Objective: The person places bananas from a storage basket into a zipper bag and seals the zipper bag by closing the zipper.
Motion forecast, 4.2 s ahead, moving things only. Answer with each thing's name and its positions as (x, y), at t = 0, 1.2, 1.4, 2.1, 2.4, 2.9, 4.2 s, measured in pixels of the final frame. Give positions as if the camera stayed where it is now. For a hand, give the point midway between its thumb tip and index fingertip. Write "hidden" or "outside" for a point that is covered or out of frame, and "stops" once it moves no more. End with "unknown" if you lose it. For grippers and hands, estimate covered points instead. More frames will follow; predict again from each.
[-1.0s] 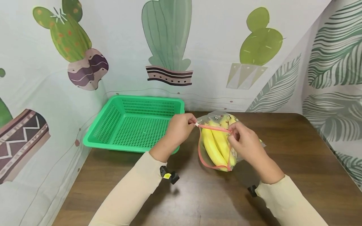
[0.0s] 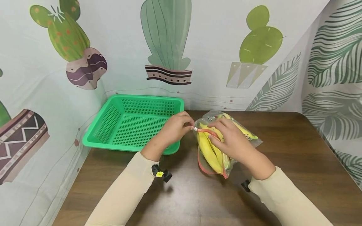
left hand: (195, 127) (202, 112) (202, 111) (203, 108) (203, 108) (201, 108) (199, 107)
right hand: (211, 133) (205, 117) (204, 116) (205, 113) (205, 114) (206, 115) (207, 117)

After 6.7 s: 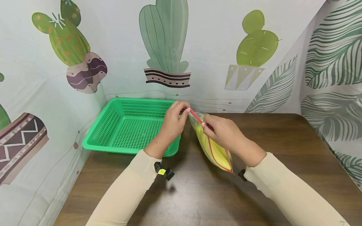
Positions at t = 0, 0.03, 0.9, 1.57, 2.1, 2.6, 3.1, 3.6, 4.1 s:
right hand: (208, 127) (208, 127) (208, 131) (210, 133) (210, 136) (211, 137) (212, 139) (213, 141) (214, 142)

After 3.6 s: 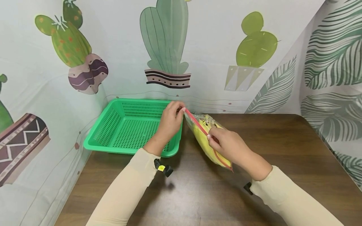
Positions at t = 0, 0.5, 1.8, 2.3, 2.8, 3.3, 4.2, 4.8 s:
clear zipper bag of bananas: (210, 140) (209, 139) (209, 137) (210, 137) (210, 136) (210, 135) (218, 125) (217, 129)
right hand: (213, 141) (214, 142) (217, 146) (219, 147) (222, 147) (226, 145) (235, 118) (233, 123)

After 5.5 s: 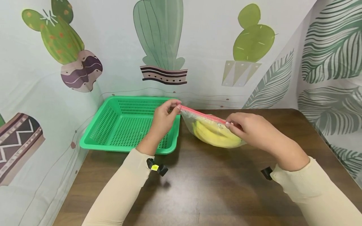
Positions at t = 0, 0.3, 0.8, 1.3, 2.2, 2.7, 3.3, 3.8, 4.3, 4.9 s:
left hand: (182, 105) (183, 107) (182, 107) (181, 107) (178, 106) (177, 107) (177, 107) (177, 107) (177, 107) (186, 119)
right hand: (229, 127) (230, 130) (231, 132) (231, 133) (233, 136) (235, 138) (240, 140) (242, 141) (244, 143) (241, 149)

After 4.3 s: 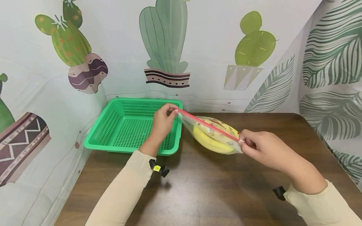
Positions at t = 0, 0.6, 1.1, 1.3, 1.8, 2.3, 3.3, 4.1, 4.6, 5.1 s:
clear zipper bag of bananas: (214, 134) (213, 137) (212, 140) (212, 140) (212, 142) (212, 142) (213, 142) (220, 136) (223, 132) (223, 132)
left hand: (179, 109) (188, 121) (196, 135) (195, 139) (194, 145) (198, 146) (210, 146) (212, 139) (215, 134) (211, 133)
right hand: (245, 146) (242, 151) (237, 159) (234, 161) (240, 137) (238, 134) (237, 138) (244, 137) (248, 136) (249, 135)

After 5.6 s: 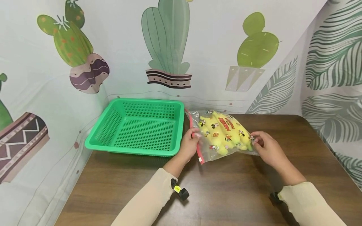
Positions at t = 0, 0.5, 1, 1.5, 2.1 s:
clear zipper bag of bananas: (222, 134) (217, 136) (213, 137) (212, 136) hidden
left hand: (201, 133) (193, 136) (192, 135) (213, 144) unknown
right hand: (255, 139) (247, 143) (232, 141) (229, 142) unknown

